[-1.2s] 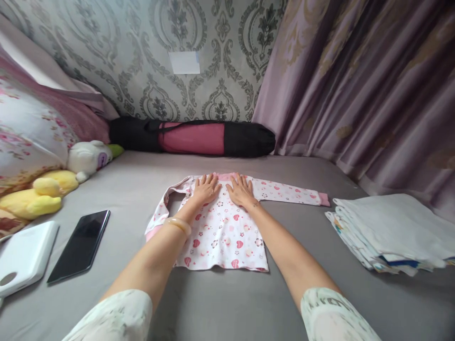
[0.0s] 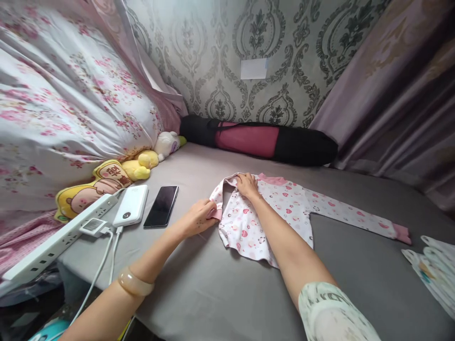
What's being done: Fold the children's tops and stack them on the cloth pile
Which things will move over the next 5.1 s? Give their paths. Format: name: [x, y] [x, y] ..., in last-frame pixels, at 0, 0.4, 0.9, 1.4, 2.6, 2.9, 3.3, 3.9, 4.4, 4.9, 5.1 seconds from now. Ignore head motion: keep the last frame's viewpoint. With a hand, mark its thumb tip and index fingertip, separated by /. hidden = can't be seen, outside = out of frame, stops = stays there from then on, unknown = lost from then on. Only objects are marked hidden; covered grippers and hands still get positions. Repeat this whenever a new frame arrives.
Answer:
left hand: [216, 217]/[215, 215] [206, 189]/[206, 192] [184, 167]/[183, 166] [188, 163]/[186, 165] [216, 177]/[213, 172] [205, 172]/[198, 167] [205, 171]/[201, 168] [224, 207]/[217, 211] [230, 233]/[218, 238] [231, 226]/[219, 219] [229, 228]/[222, 214]
right hand: [238, 178]/[236, 177] [238, 178]/[237, 176] [237, 178]/[236, 176] [236, 179]/[238, 175] [236, 179]/[238, 174] [236, 179]/[238, 174] [235, 178]/[238, 172] [287, 209]/[281, 203] [307, 262]/[318, 277] [311, 263]/[312, 257] [314, 267]/[304, 249]

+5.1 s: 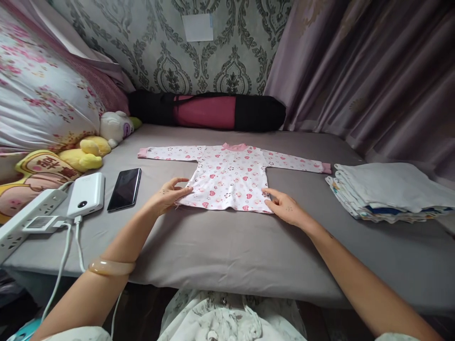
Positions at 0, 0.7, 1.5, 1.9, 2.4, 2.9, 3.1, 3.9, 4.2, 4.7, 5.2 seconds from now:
left hand: [196, 189]/[190, 182] [189, 200]/[191, 195] [220, 178]/[219, 170] [214, 177]/[210, 168] [223, 166]/[224, 163] [219, 165]/[215, 158] [219, 165]/[215, 158] [230, 193]/[230, 184] [245, 177]/[247, 172] [254, 168]/[254, 164] [254, 168]/[254, 164]
right hand: [266, 202]/[261, 193] [272, 204]/[267, 206] [225, 184]/[228, 172] [249, 181]/[257, 171] [227, 172]/[228, 163] [246, 166]/[253, 159] [246, 167]/[252, 160] [246, 220]/[235, 204] [268, 182]/[261, 187] [313, 164]/[315, 161] [309, 157]/[310, 153]

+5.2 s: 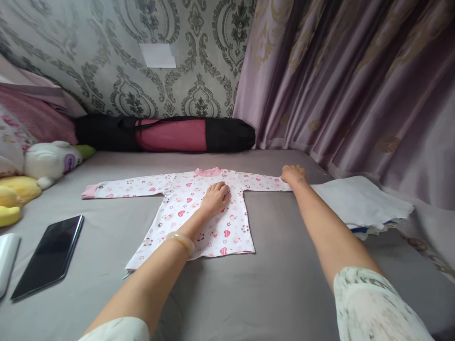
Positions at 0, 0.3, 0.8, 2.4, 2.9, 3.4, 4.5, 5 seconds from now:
white and pink patterned children's top: [202, 207] [202, 209] [208, 206] [212, 202] [212, 206] [208, 210] [205, 211] [204, 212]
left hand: [229, 194]/[229, 189] [228, 194]/[229, 189] [230, 189]/[232, 187] [248, 189]/[244, 176] [214, 169]/[212, 171] [200, 176]/[193, 172] [183, 179]/[185, 174] [181, 180]/[185, 178]
right hand: [281, 176]/[282, 172] [266, 160]/[267, 161] [283, 152]/[286, 151] [258, 142]/[261, 142] [233, 146]/[237, 149] [212, 158]/[209, 163] [223, 178]/[229, 171] [222, 178]/[232, 172]

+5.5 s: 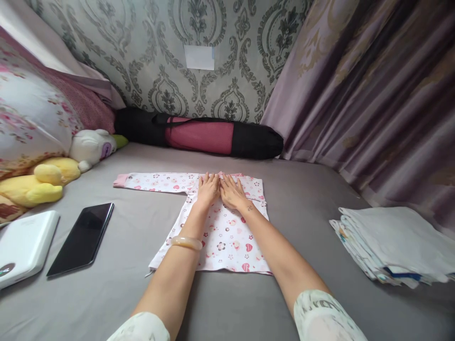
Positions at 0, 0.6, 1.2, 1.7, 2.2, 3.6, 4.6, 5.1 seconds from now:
left hand: [219, 184]/[219, 176] [218, 186]/[216, 180] [219, 185]/[212, 178] [198, 175]/[195, 171] [187, 177]/[186, 178] [175, 175]/[175, 176] unknown
right hand: [221, 188]/[220, 178] [240, 189]/[250, 181] [246, 188]/[255, 181] [245, 184]/[253, 177] [233, 183]/[238, 175] [198, 188]/[201, 178] [189, 182]/[195, 177] [184, 185]/[194, 175]

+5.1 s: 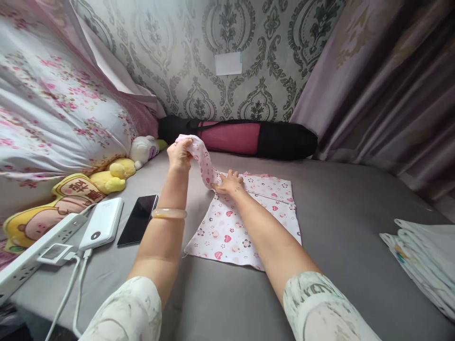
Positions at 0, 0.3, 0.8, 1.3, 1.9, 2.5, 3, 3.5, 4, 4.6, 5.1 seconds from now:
left hand: [191, 142]/[187, 140] [224, 151]/[221, 150] [261, 174]/[257, 168] [223, 187]/[224, 173] [226, 187]/[231, 178] [245, 185]/[245, 180] [242, 184]/[233, 176] [237, 186]/[231, 176] [237, 186]/[232, 177] [255, 188]/[255, 180] [245, 185]/[244, 177]
right hand: [212, 184]/[221, 175] [241, 174]/[241, 171] [271, 175]/[258, 180] [272, 182]/[275, 181] [286, 189]/[288, 182] [249, 191]/[248, 182] [259, 189]/[267, 182] [267, 191]/[269, 184] [269, 192]/[268, 185] [260, 186]/[259, 178] [262, 186]/[262, 178]

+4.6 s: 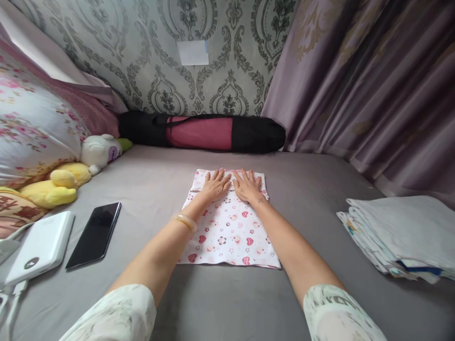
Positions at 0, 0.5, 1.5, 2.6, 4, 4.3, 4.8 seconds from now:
white and pink patterned children's top: [229, 215] [229, 215] [229, 215] [224, 222] [227, 193] [228, 189] [228, 186]
left hand: [230, 184]/[230, 176] [221, 182]/[220, 174] [190, 208]/[184, 204] [172, 253]/[176, 241] [193, 179]/[193, 182] [194, 172]/[195, 174] [197, 167]/[196, 169]
right hand: [235, 181]/[234, 173] [237, 181]/[238, 173] [260, 218]/[257, 199] [282, 271]/[266, 267] [263, 184]/[261, 185] [262, 177]/[261, 178] [261, 174]/[264, 177]

